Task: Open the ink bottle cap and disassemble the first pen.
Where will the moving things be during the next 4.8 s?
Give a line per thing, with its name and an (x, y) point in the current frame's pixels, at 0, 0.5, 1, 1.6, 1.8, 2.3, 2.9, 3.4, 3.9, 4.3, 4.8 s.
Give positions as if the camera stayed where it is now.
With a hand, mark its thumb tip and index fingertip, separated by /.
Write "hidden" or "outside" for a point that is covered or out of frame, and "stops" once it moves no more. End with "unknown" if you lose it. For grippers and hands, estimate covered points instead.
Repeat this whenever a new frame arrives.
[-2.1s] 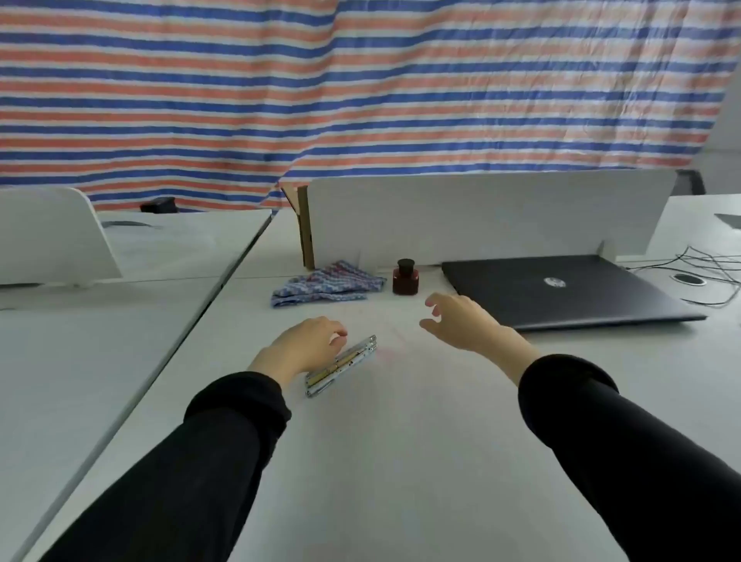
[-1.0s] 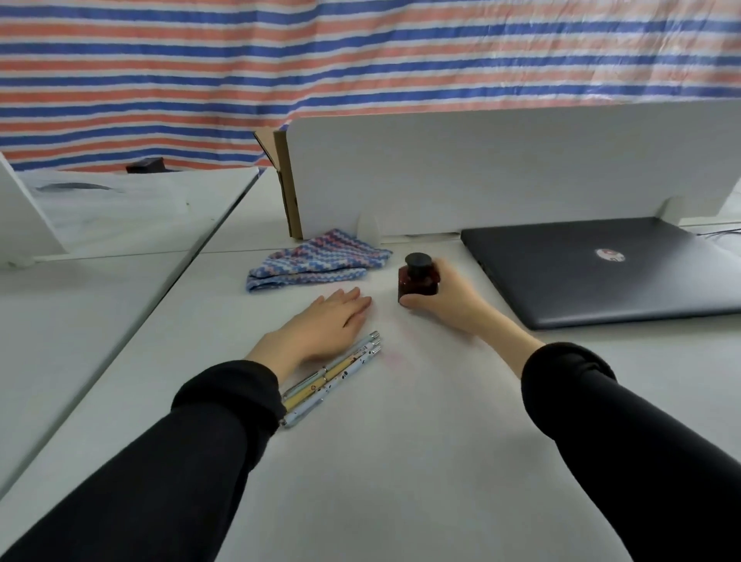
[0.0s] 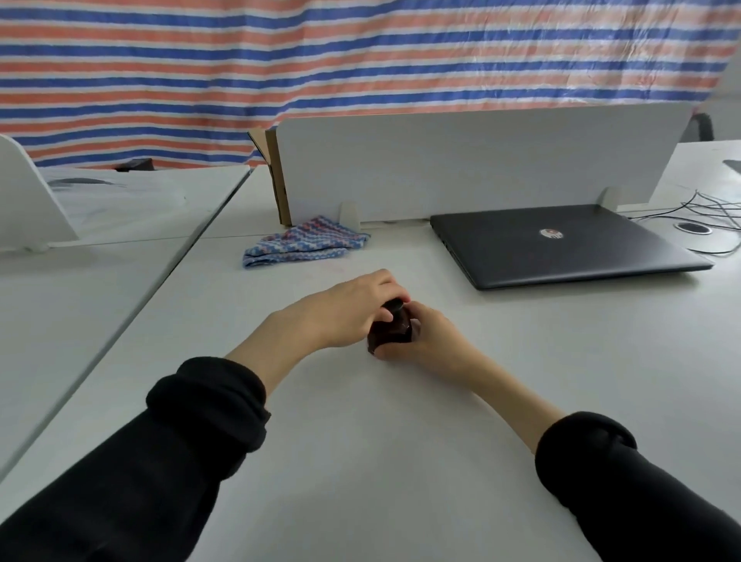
black ink bottle cap: (394, 308) (391, 303) (384, 306) (347, 318) (350, 319) (350, 327) stops
pale blue patterned pen barrel: (336, 314) (336, 314) (336, 314) (336, 314) (336, 314) (336, 314) (356, 278) (389, 242) (416, 228) (400, 237) (405, 236)
pen nib section with ink converter: hidden hidden hidden hidden hidden hidden hidden hidden (380, 255) (372, 261) (372, 267)
left hand: (389, 312)/(409, 299) (403, 304)/(389, 290) (393, 307)/(406, 308) (361, 329)/(357, 305) (364, 325)/(360, 303) (350, 326)/(338, 295) (336, 290)/(334, 291) (387, 250)/(378, 270) (380, 284)/(366, 260) (384, 258)/(372, 261) (396, 264)/(377, 257)
right hand: (376, 350)/(385, 327) (367, 350)/(379, 330) (360, 351)/(374, 328) (381, 343)/(398, 293) (384, 341)/(397, 293) (384, 341)/(395, 292) (412, 275)/(402, 278) (396, 212)/(382, 235) (441, 194)/(421, 214) (418, 199)/(404, 225) (425, 198)/(407, 222)

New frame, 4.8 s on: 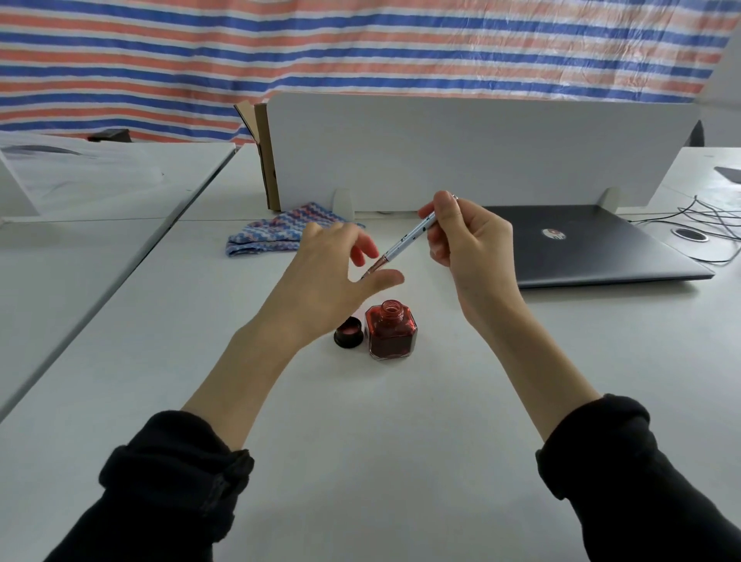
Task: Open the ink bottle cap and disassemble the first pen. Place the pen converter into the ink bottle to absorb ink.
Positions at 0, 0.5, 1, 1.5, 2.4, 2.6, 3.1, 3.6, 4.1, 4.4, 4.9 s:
pale blue patterned pen barrel: (415, 234) (409, 233) (409, 234) (407, 233) (402, 247) (406, 252) (412, 247) (455, 228) (423, 341) (423, 358) (423, 358)
pen nib section with ink converter: (375, 267) (375, 264) (371, 269) (368, 270) hidden hidden hidden (384, 274) (371, 263) (382, 267) (407, 258)
left hand: (401, 264)/(379, 255) (399, 266)/(385, 271) (399, 270)/(391, 266) (403, 269)/(384, 278) (383, 271)/(388, 278) (382, 271)/(385, 274) (382, 272)/(385, 274) (369, 287)/(371, 292) (376, 281)/(378, 279) (387, 284)/(386, 277) (408, 272)/(411, 266)
right hand: (439, 191)/(417, 218) (433, 191)/(412, 219) (433, 191)/(409, 218) (433, 192)/(406, 216) (416, 205)/(408, 215) (402, 237)/(404, 243) (395, 251)/(395, 253) (447, 225)/(440, 232) (416, 320)/(414, 315) (426, 281)/(411, 293) (413, 227)/(413, 236)

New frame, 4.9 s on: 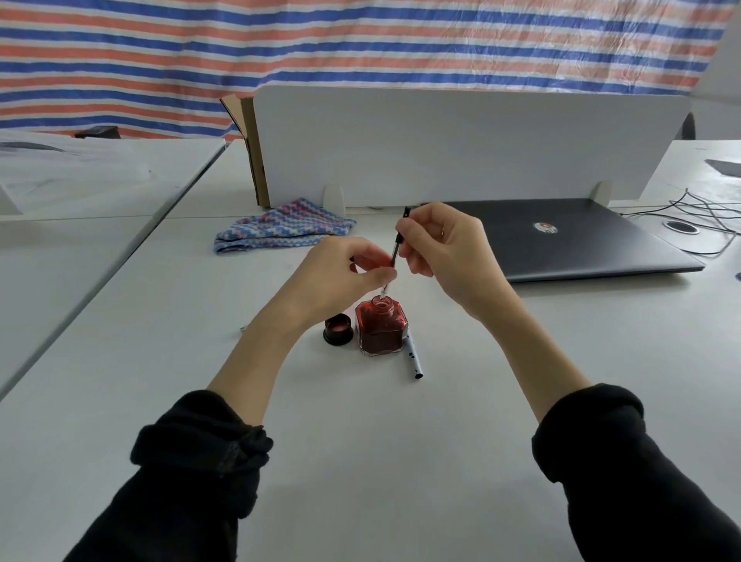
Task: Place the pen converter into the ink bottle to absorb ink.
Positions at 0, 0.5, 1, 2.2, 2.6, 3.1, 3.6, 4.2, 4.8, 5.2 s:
pen nib section with ink converter: (395, 253) (387, 275) (385, 283) (386, 285) (386, 285) (386, 283) (388, 269) (389, 267) (383, 274) (392, 268)
left hand: (396, 267)/(399, 261) (387, 285)/(388, 281) (388, 287)/(388, 285) (389, 289)/(388, 283) (388, 290)/(389, 285) (387, 287)/(387, 283) (389, 273)/(392, 272) (390, 270)/(391, 268) (387, 327)/(379, 294) (387, 324)/(379, 294)
right hand: (400, 221)/(400, 230) (381, 253)/(388, 260) (377, 266)/(387, 269) (387, 259)/(396, 280) (382, 265)/(389, 274) (386, 255)/(390, 275) (395, 238)/(393, 257) (388, 240)/(389, 247) (383, 238)/(384, 252) (393, 231)/(390, 244)

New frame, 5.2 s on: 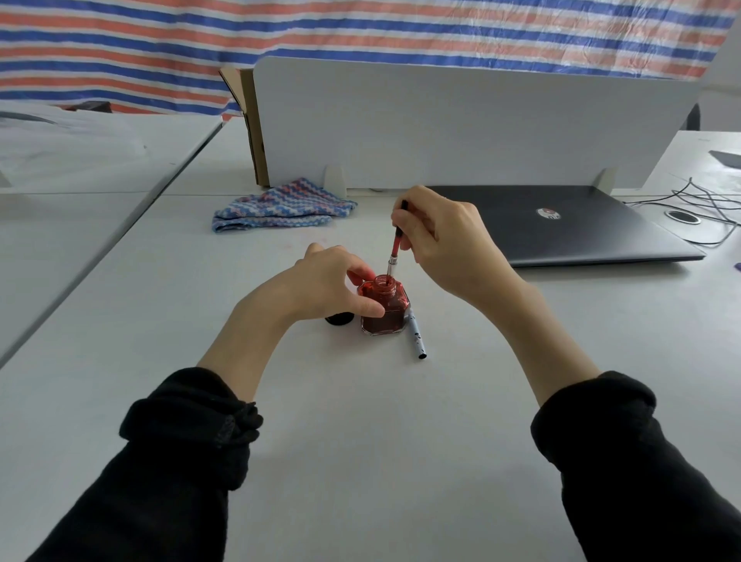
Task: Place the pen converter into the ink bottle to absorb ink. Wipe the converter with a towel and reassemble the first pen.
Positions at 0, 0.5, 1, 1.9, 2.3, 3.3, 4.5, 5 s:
pen nib section with ink converter: (396, 247) (390, 247) (391, 196) (337, 205) (335, 205) (339, 223) (364, 218) (372, 219)
blue and pink patterned towel: (285, 207) (285, 207) (285, 207) (295, 206) (295, 210) (302, 205) (306, 201) (295, 178)
left hand: (389, 304)/(381, 275) (389, 307)/(381, 273) (337, 243)/(338, 234) (301, 197)/(300, 200) (300, 196)/(305, 198) (310, 219)/(318, 215) (301, 213)/(311, 189) (343, 224)/(349, 206)
right hand: (398, 209)/(394, 222) (394, 210)/(388, 227) (414, 166)/(406, 178) (351, 201)/(346, 201) (350, 201)/(347, 201) (337, 223)/(341, 221) (365, 224)/(365, 222) (368, 227)/(372, 219)

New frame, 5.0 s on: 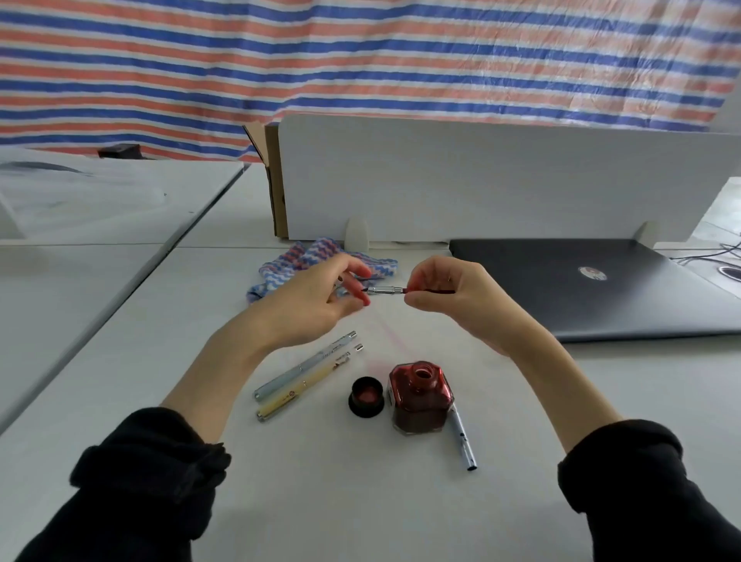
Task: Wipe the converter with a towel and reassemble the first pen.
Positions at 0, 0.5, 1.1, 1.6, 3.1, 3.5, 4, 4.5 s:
pale blue patterned pen barrel: (462, 437) (462, 437) (487, 450) (502, 309) (473, 274) (414, 289) (404, 295) (391, 288)
pen nib section with ink converter: (406, 291) (393, 293) (389, 295) (381, 293) (386, 287) (347, 281) (354, 241) (359, 244)
pale blue pen cap: hidden (331, 284) (328, 291) (316, 290) (314, 285) (303, 274) (331, 298) (344, 298)
left hand: (373, 296)/(379, 275) (387, 296)/(380, 289) (380, 295)/(373, 290) (372, 292)/(363, 288) (378, 286)/(371, 282) (372, 280)/(367, 274) (369, 245)/(392, 249) (380, 243)/(407, 237)
right hand: (401, 299)/(406, 291) (457, 308)/(446, 301) (451, 394)/(484, 408) (518, 282)/(513, 302) (506, 254)/(497, 270) (447, 282)/(443, 283) (386, 287)/(396, 298) (391, 279)/(380, 315)

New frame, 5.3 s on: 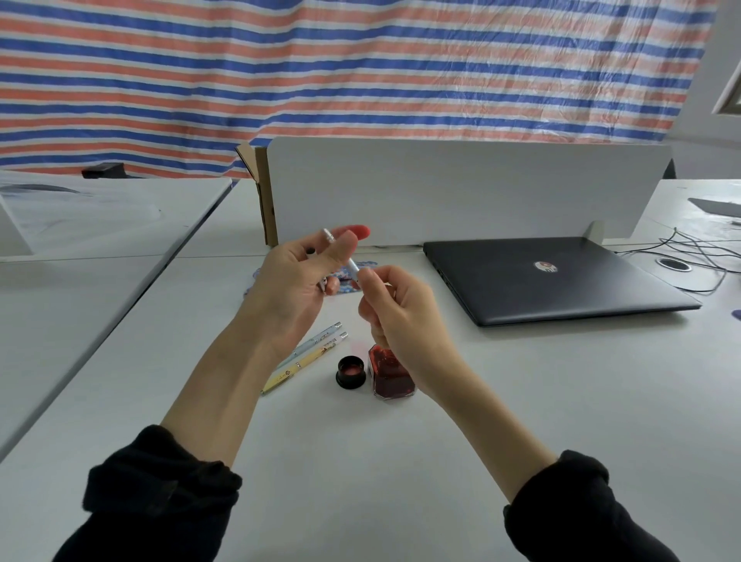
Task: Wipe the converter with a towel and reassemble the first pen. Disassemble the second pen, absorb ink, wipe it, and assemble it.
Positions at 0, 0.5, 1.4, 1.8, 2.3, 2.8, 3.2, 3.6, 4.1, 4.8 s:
pale blue patterned pen barrel: (355, 272) (354, 259) (347, 255) (341, 257) (374, 260) (365, 284) (392, 268) (404, 253) (405, 246) (449, 326)
pen nib section with ink converter: (332, 239) (336, 233) (325, 231) (322, 230) (338, 255) (336, 289) (348, 282) hidden hidden hidden
pale blue pen cap: (322, 282) (302, 269) (291, 256) (290, 255) (308, 283) (317, 293) (323, 286) (339, 271) (357, 266) (422, 284)
left hand: (354, 235)/(372, 233) (334, 232)/(349, 236) (333, 229)/(342, 233) (326, 225)/(346, 233) (321, 281)/(338, 267) (337, 294)/(351, 272) (355, 294)/(353, 274) (370, 270)/(366, 252) (363, 259)/(366, 249) (326, 334)/(323, 327)
right hand: (358, 271)/(350, 294) (350, 265)/(351, 283) (350, 260)/(347, 283) (349, 254)/(341, 293) (381, 264)/(384, 267) (374, 282)/(378, 287) (381, 262)/(383, 265) (382, 256)/(373, 259) (378, 253)/(372, 256) (423, 293)/(435, 304)

